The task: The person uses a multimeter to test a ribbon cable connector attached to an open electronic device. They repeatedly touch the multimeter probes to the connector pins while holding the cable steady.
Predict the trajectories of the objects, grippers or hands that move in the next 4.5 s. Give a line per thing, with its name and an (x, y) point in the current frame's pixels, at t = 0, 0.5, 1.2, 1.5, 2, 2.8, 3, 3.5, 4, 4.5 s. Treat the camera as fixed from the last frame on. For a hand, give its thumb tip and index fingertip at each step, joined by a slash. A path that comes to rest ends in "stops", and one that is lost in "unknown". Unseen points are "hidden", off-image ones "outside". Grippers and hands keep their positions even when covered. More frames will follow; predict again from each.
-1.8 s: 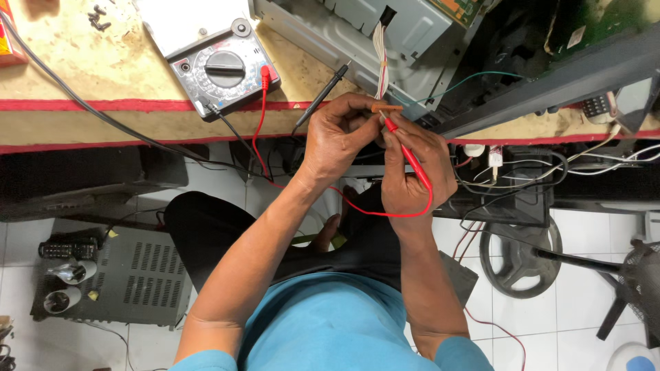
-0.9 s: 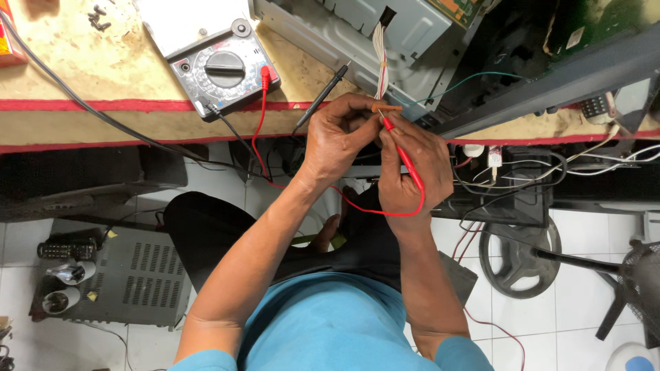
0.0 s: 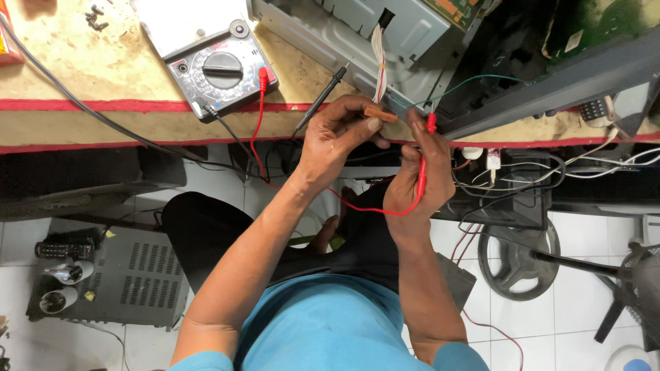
red multimeter probe: (426, 153) (419, 148) (405, 150) (404, 153) (391, 167) stops
ribbon cable with orange connector: (381, 113) (378, 116) (365, 115) (366, 115) (360, 112) stops
left hand: (377, 122)/(379, 109) (374, 121)/(381, 104) (359, 114)/(369, 93) stops
right hand: (409, 145)/(411, 126) (382, 129)/(400, 126) (368, 130)/(384, 137) (366, 132)/(382, 138) (373, 150)/(367, 151) (381, 157)/(383, 141) (377, 157)/(380, 142) (372, 151)/(377, 142) stops

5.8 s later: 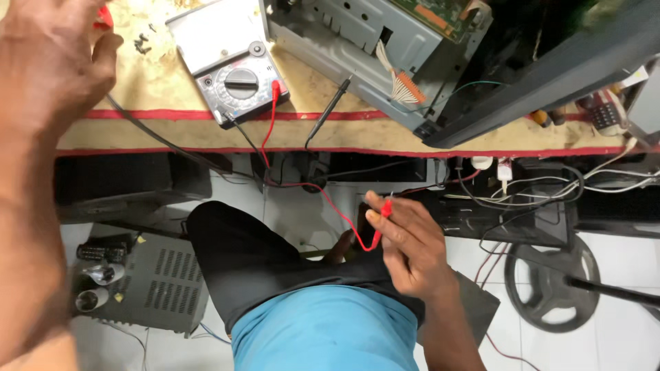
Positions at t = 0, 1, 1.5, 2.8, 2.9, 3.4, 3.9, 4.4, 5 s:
red multimeter probe: (385, 214) (389, 234) (386, 212) (362, 212) (362, 210) (372, 228) (383, 211) (383, 219) (378, 219)
red and blue solder wire spool: (103, 18) (275, 154) (321, 213) (333, 223) hidden hidden hidden hidden hidden
left hand: (110, 35)/(104, 6) (271, 173)/(280, 124) (332, 220)/(344, 195) (349, 212)/(353, 210) (350, 213)/(351, 210) (362, 216)/(355, 216) (378, 223)/(368, 215) (375, 217)/(372, 209) (371, 223)/(370, 207)
right hand: (391, 231)/(368, 214) (383, 242)/(385, 226) (360, 205)/(362, 202) (363, 215)/(360, 206) (363, 216)/(364, 206) (368, 228)/(367, 222) (381, 213)/(384, 207) (386, 216)/(389, 209) (382, 213)/(374, 213)

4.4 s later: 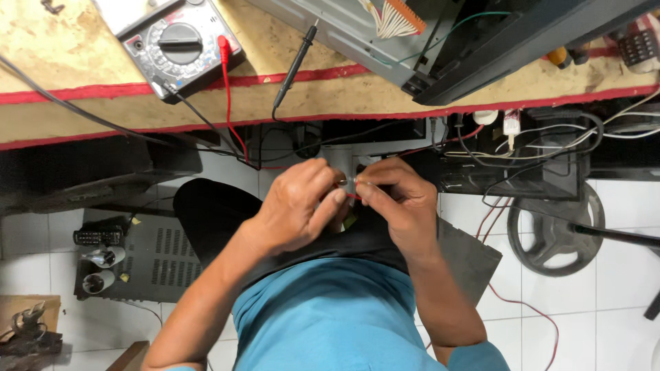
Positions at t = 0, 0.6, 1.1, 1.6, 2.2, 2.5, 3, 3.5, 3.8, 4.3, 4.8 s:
red multimeter probe: (356, 193) (350, 193) (346, 194) (371, 202) (369, 212) (346, 214) (363, 201) (379, 204) (379, 205) (379, 190) (378, 180)
red and blue solder wire spool: hidden hidden (321, 207) (325, 213) (322, 204) (319, 203) (335, 199) (348, 188) (349, 189) (359, 185) (373, 188)
left hand: (344, 193)/(343, 183) (341, 200)/(337, 183) (337, 196)/(340, 189) (344, 199)/(345, 190) (334, 186)/(341, 180) (335, 187)/(339, 185) (352, 189)/(358, 189) (370, 178)/(376, 174) (371, 179)/(375, 177) (366, 185)/(375, 151) (367, 184)/(370, 174)
right hand: (359, 189)/(361, 181) (353, 186)/(343, 188) (350, 197)/(347, 188) (352, 193)/(354, 184) (346, 192)/(345, 180) (344, 197)/(339, 192) (367, 203)/(359, 185) (382, 198)/(382, 188) (379, 195)/(382, 189) (381, 187)/(391, 185) (375, 187)/(381, 162)

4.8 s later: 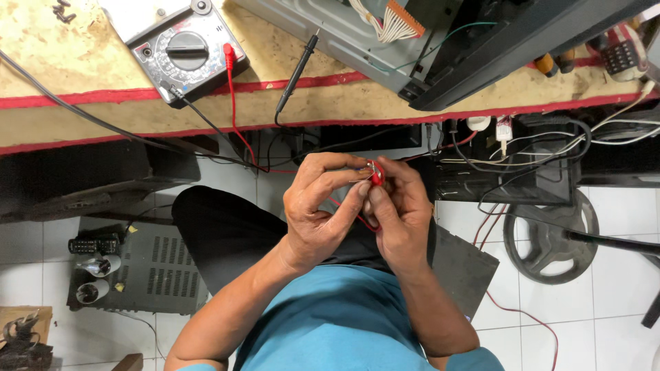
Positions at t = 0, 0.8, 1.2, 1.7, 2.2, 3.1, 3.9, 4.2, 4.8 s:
red multimeter probe: (376, 182) (396, 181) (399, 183) (450, 176) (473, 173) (432, 137) (421, 130) (406, 126) (403, 123)
ribbon cable with orange connector: (405, 19) (405, 19) (405, 19) (405, 19) (376, 74) (355, 91) (350, 95) (344, 93) (341, 94)
red and blue solder wire spool: (372, 188) (389, 192) (397, 190) (439, 176) (461, 169) (443, 117) (429, 109) (411, 102) (406, 100)
left hand: (366, 184)/(369, 174) (385, 181)/(386, 175) (386, 183)/(387, 175) (397, 44)/(376, 1) (369, 71)/(376, 59) (354, 96)/(351, 83) (350, 95)/(344, 86) (343, 95)/(341, 79) (337, 97)/(343, 72)
right hand: (373, 188)/(379, 164) (391, 182)/(389, 169) (391, 181)/(391, 172) (445, 179)/(449, 174) (464, 169)/(464, 164) (416, 112)/(427, 103) (402, 105)/(413, 96) (386, 102)/(394, 93) (382, 102)/(389, 94)

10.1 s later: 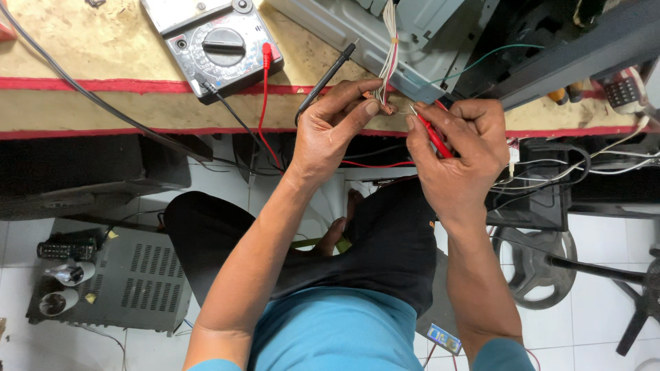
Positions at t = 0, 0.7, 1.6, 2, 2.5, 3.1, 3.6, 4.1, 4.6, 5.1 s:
red multimeter probe: (433, 136) (433, 137) (426, 135) (420, 133) (418, 129) (417, 131) stops
red and blue solder wire spool: (440, 110) (440, 112) (430, 129) (426, 128) (424, 126) (424, 129) (422, 129) (419, 129) (414, 130) (421, 129)
right hand: (413, 112)/(423, 103) (413, 114)/(422, 104) (405, 115)/(410, 106) (397, 116)/(398, 107) (395, 110)/(397, 106) (394, 109)/(398, 103) (398, 111)/(400, 103) (397, 112)/(397, 108) (395, 114)/(394, 110) (396, 109)/(397, 108)

